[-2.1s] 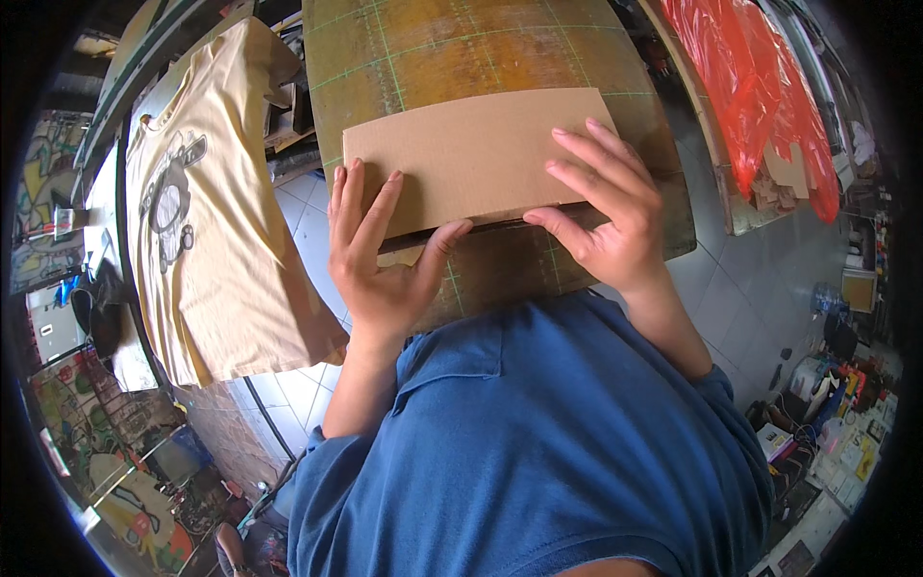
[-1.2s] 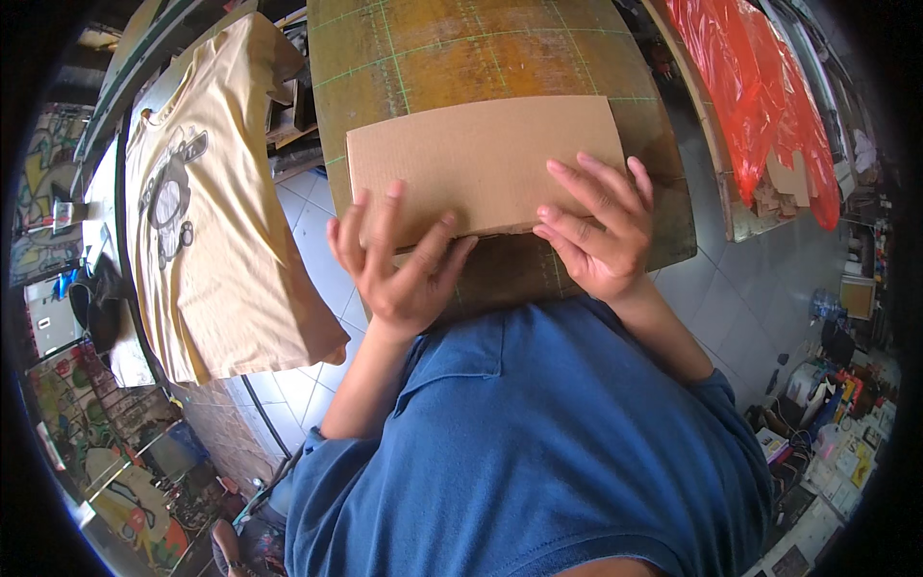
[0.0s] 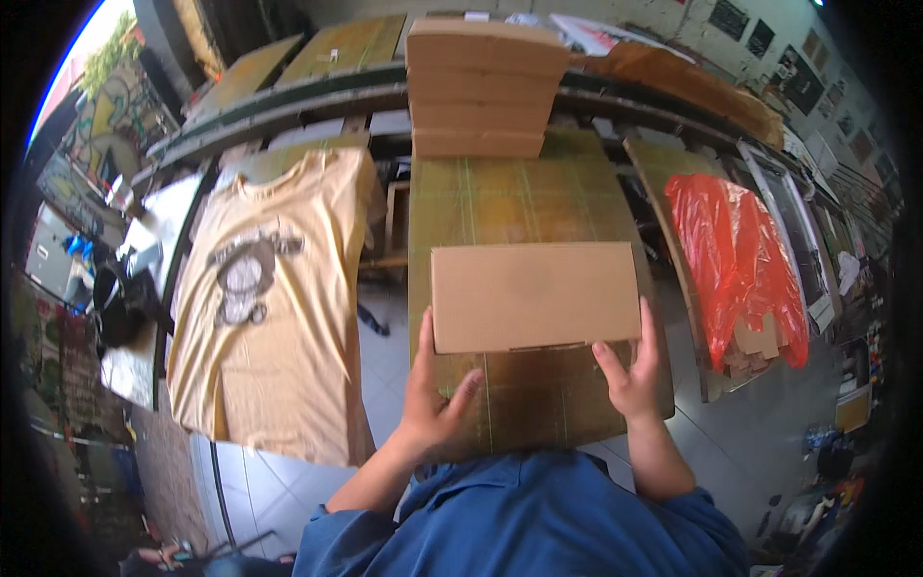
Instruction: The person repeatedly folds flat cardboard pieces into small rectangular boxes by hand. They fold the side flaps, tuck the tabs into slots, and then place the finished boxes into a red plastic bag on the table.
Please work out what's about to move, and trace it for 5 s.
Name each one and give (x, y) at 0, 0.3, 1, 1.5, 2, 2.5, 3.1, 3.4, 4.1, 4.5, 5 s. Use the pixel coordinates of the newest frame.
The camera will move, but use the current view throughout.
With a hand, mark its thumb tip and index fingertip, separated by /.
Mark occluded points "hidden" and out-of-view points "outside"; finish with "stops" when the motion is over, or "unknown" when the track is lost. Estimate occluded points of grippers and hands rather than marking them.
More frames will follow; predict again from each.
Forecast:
brown cardboard box: (535, 297) (514, 43) (491, 19) (491, 19) (491, 19) (491, 19) (491, 19) (491, 19) (491, 19) hidden hidden
foldable brown cardboard box: (756, 338) (756, 338) (756, 338) (756, 338) (735, 329) (767, 344) (766, 393) (761, 442) (687, 366) (518, 317) (518, 313)
left hand: (477, 369)/(427, 305) (408, 85)/(379, 48) (455, 129)/(423, 102) (565, 379)/(559, 333) (680, 395)/(681, 351) (694, 394)/(689, 360) (691, 342)/(707, 367) (686, 332)/(727, 358) (601, 359)/(604, 314) (489, 412)/(503, 399) (385, 387)/(385, 354)
right hand: (596, 342)/(636, 292) (599, 99)/(626, 67) (599, 120)/(628, 101) (750, 369)/(767, 348) (744, 356)/(747, 350) (770, 378)/(778, 375) (771, 459)/(780, 460) (782, 522)/(794, 504) (805, 413)/(800, 383) (651, 359)/(657, 331) (544, 423)/(542, 388)

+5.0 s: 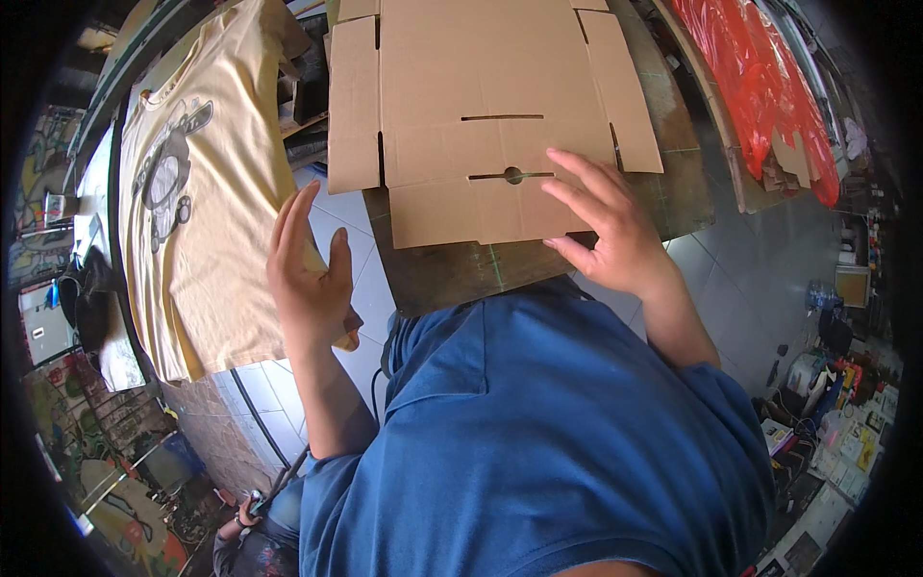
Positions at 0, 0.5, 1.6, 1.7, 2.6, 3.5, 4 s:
foldable brown cardboard box: (493, 89) (497, 144) stops
left hand: (338, 232)/(324, 187) (405, 296)/(427, 237) (383, 211)/(374, 185) (391, 209)/(384, 186) (395, 206)/(390, 183) (379, 283)/(390, 183) (415, 279)/(389, 179)
right hand: (559, 235)/(548, 185) (582, 285)/(575, 257) (673, 215)/(664, 194) (673, 216)/(667, 195) (607, 175)/(618, 152) (640, 242)/(617, 165) (623, 229)/(613, 161)

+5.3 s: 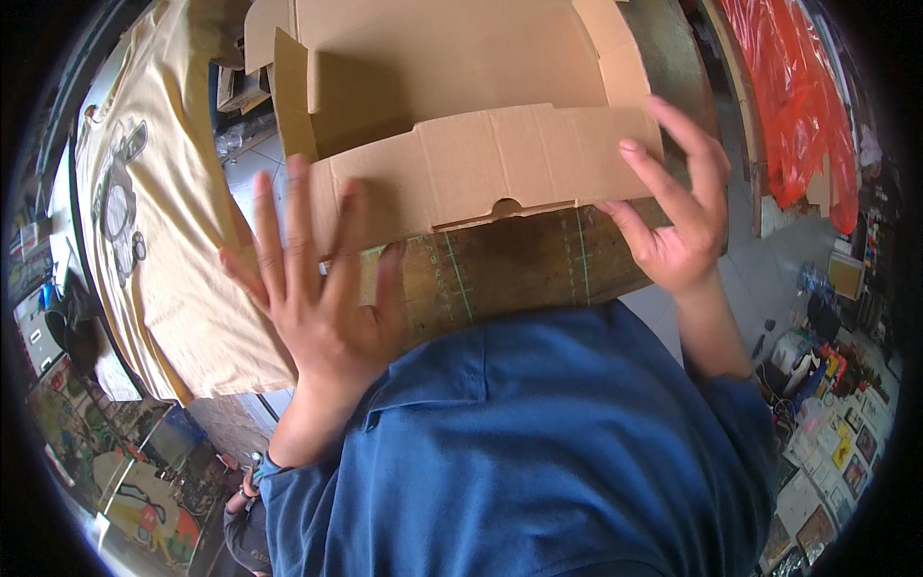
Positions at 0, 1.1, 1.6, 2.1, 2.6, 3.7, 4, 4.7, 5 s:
foldable brown cardboard box: (464, 115) (473, 126) (486, 178) (516, 210) (525, 219) (515, 228) (523, 221) (526, 231) (530, 249)
left hand: (392, 243)/(361, 184) (433, 218)/(433, 195) (454, 285)/(462, 279) (516, 336)/(502, 293) (310, 171)/(311, 142) (370, 163)/(360, 143) (364, 163)/(302, 122) (352, 223)/(321, 191) (217, 288)/(305, 218)
right hand: (606, 196)/(624, 139) (589, 193)/(622, 115) (599, 259)/(570, 240) (577, 301)/(567, 276) (666, 134)/(653, 105) (631, 144)/(623, 135) (624, 149)/(620, 133) (644, 196)/(646, 139) (748, 182)/(699, 135)

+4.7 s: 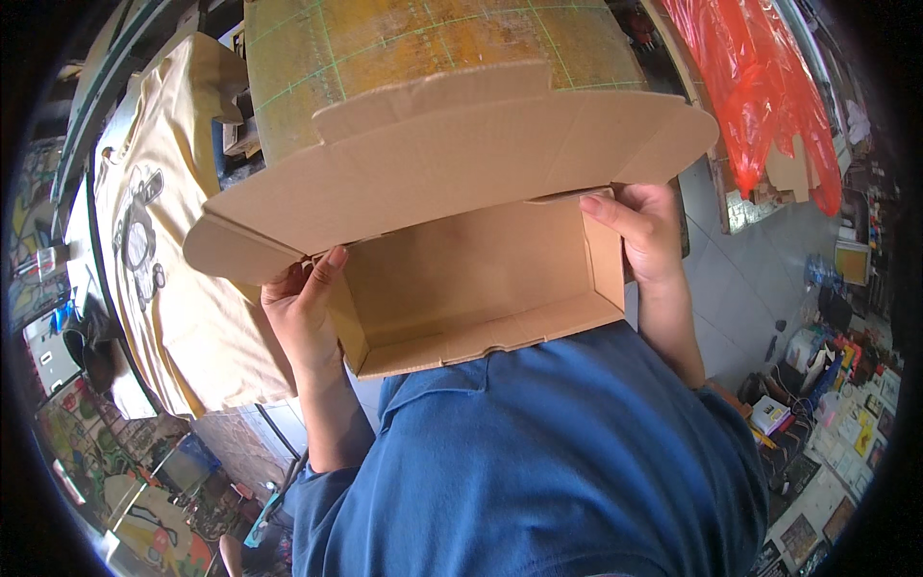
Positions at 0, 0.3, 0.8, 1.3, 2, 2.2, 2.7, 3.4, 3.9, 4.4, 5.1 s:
foldable brown cardboard box: (473, 252) (470, 268) (489, 258) (473, 191) (481, 192) (476, 190) (480, 189) (480, 188) (480, 187) (482, 188) (486, 193)
left hand: (332, 254)/(308, 229) (227, 307)/(296, 251) (285, 301)/(275, 212) (294, 202)/(303, 168) (328, 205)/(305, 161) (351, 211)/(317, 176) (440, 253)/(390, 211) (454, 256)/(401, 214) (461, 248)/(410, 215) stops
right hand: (584, 210)/(586, 157) (695, 180)/(641, 144) (641, 192)/(614, 118) (626, 151)/(607, 94) (609, 160)/(612, 89) (597, 146)/(610, 94) (543, 221)/(562, 168) (546, 227)/(569, 176) (548, 217)/(571, 173) stops

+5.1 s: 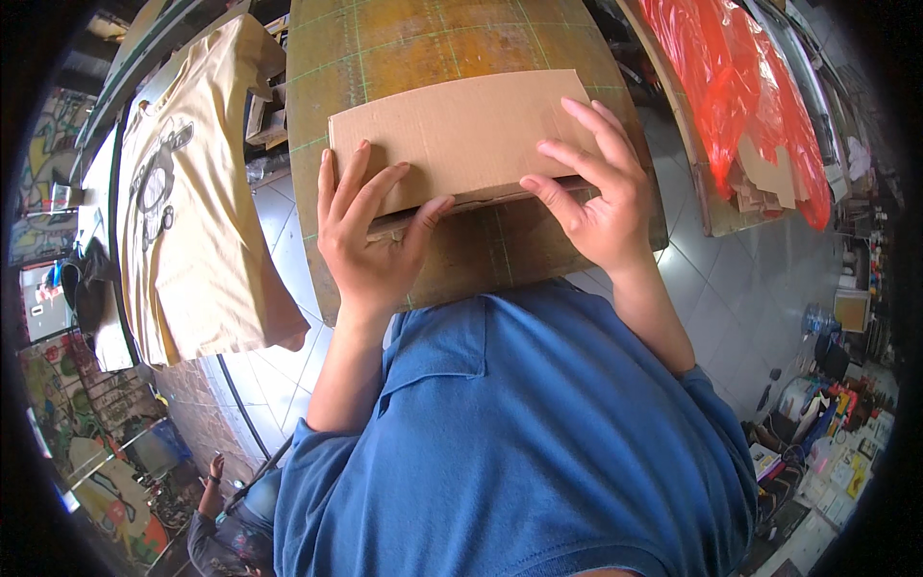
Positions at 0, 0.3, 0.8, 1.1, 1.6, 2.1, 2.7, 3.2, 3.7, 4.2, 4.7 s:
foldable brown cardboard box: (464, 147) (462, 142) (469, 136) (430, 89) outside outside stops
flat cardboard box blank: (766, 172) (766, 172) (766, 172) (766, 172) (766, 172) (766, 172) (760, 169) (771, 172) (753, 160) (776, 199) (797, 264)
left hand: (441, 202)/(401, 167) (432, 200)/(401, 170) (426, 212)/(342, 163) (381, 161)/(310, 117) (328, 5)/(290, 2) (428, 55)/(377, 11) (706, 185)/(717, 128) (718, 166)/(710, 125) (711, 175)/(711, 147) (707, 158)/(700, 190) (682, 159)/(718, 177)
right hand: (525, 182)/(545, 146) (523, 182)/(544, 144) (550, 189)/(600, 134) (530, 133)/(564, 87) outside (778, 157)/(794, 120) (762, 209)/(761, 197) (764, 207)/(778, 199) (766, 194)/(766, 188) (780, 244)/(786, 243) (797, 337)/(800, 340)

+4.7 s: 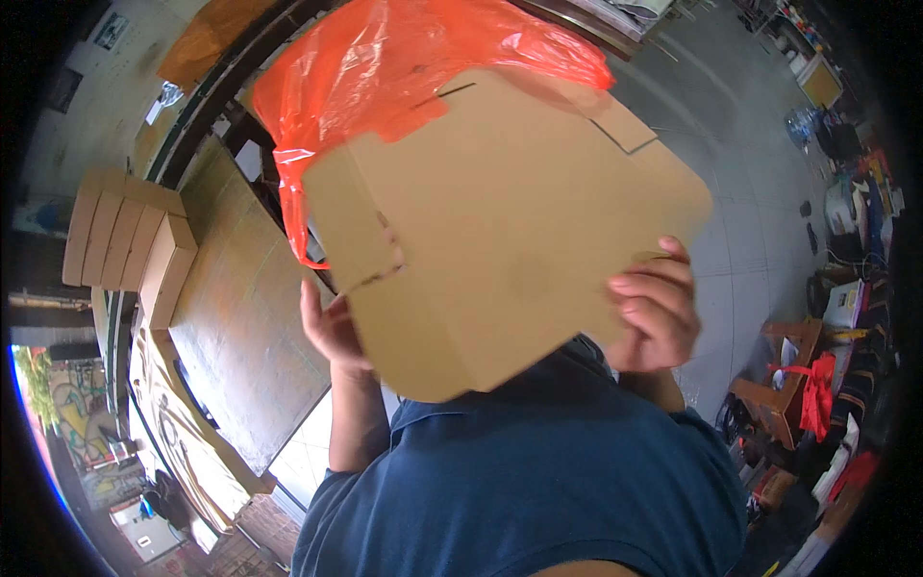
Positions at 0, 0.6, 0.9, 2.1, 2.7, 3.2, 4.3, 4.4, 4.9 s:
flat cardboard box blank: (498, 231) (603, 193) (545, 323) (322, 323) (266, 374) stops
left hand: (287, 294)/(353, 245) (322, 193)/(450, 195) (301, 245)/(364, 220) (269, 469)/(244, 438) (276, 460)/(263, 435) (263, 446)/(260, 425) (242, 415)/(229, 403) (239, 415)/(222, 396) (248, 412)/(229, 394)
right hand: (619, 301)/(627, 304) (762, 292)/(774, 270) (767, 342)/(782, 304) (335, 252)/(322, 227) (343, 361)/(317, 323) (369, 423)/(340, 411) (377, 368)/(358, 354) (376, 368)/(358, 355) (334, 368)/(321, 333)

